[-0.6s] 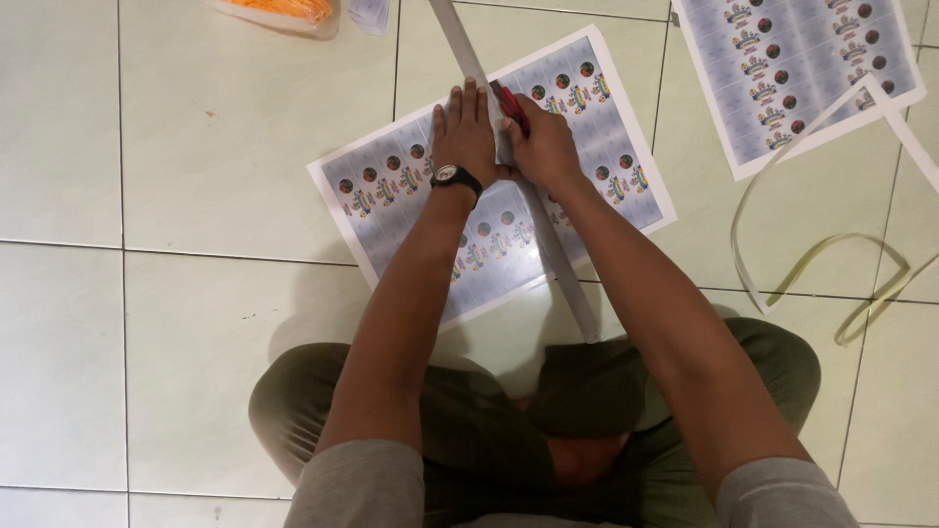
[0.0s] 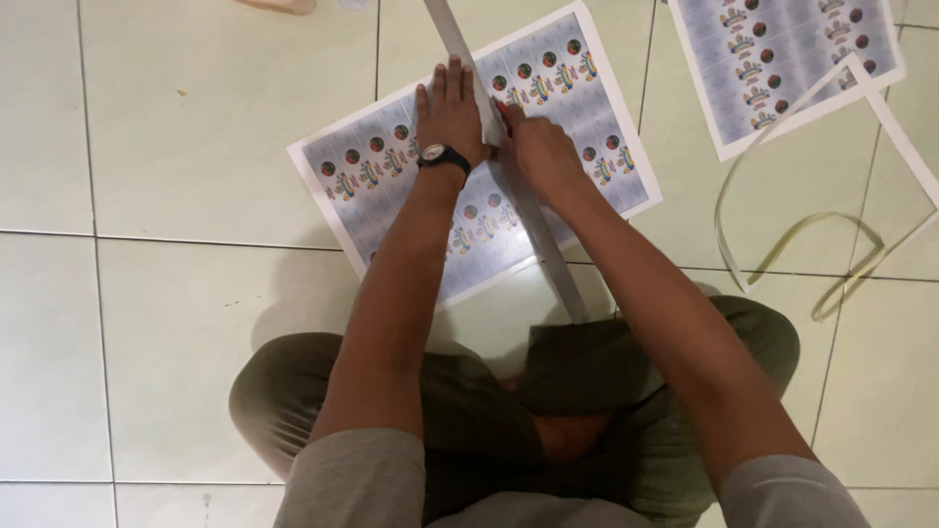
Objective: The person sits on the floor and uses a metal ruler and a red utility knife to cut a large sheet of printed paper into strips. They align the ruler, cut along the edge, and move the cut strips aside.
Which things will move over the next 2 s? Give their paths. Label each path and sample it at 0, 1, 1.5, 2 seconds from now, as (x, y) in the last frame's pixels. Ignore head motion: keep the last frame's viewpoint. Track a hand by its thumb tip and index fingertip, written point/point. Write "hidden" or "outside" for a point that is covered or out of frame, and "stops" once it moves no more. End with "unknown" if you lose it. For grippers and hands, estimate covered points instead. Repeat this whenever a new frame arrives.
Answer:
long metal ruler: (500, 150) (485, 120) (485, 120) (483, 108)
red utility knife: (505, 116) (554, 226) (557, 238) (570, 265)
left hand: (494, 152)/(465, 66) (498, 146)/(481, 105) (518, 187)/(478, 133) (518, 190)/(481, 128)
right hand: (506, 149)/(512, 118) (549, 248)/(555, 219) (556, 258)/(559, 230) (570, 287)/(573, 257)

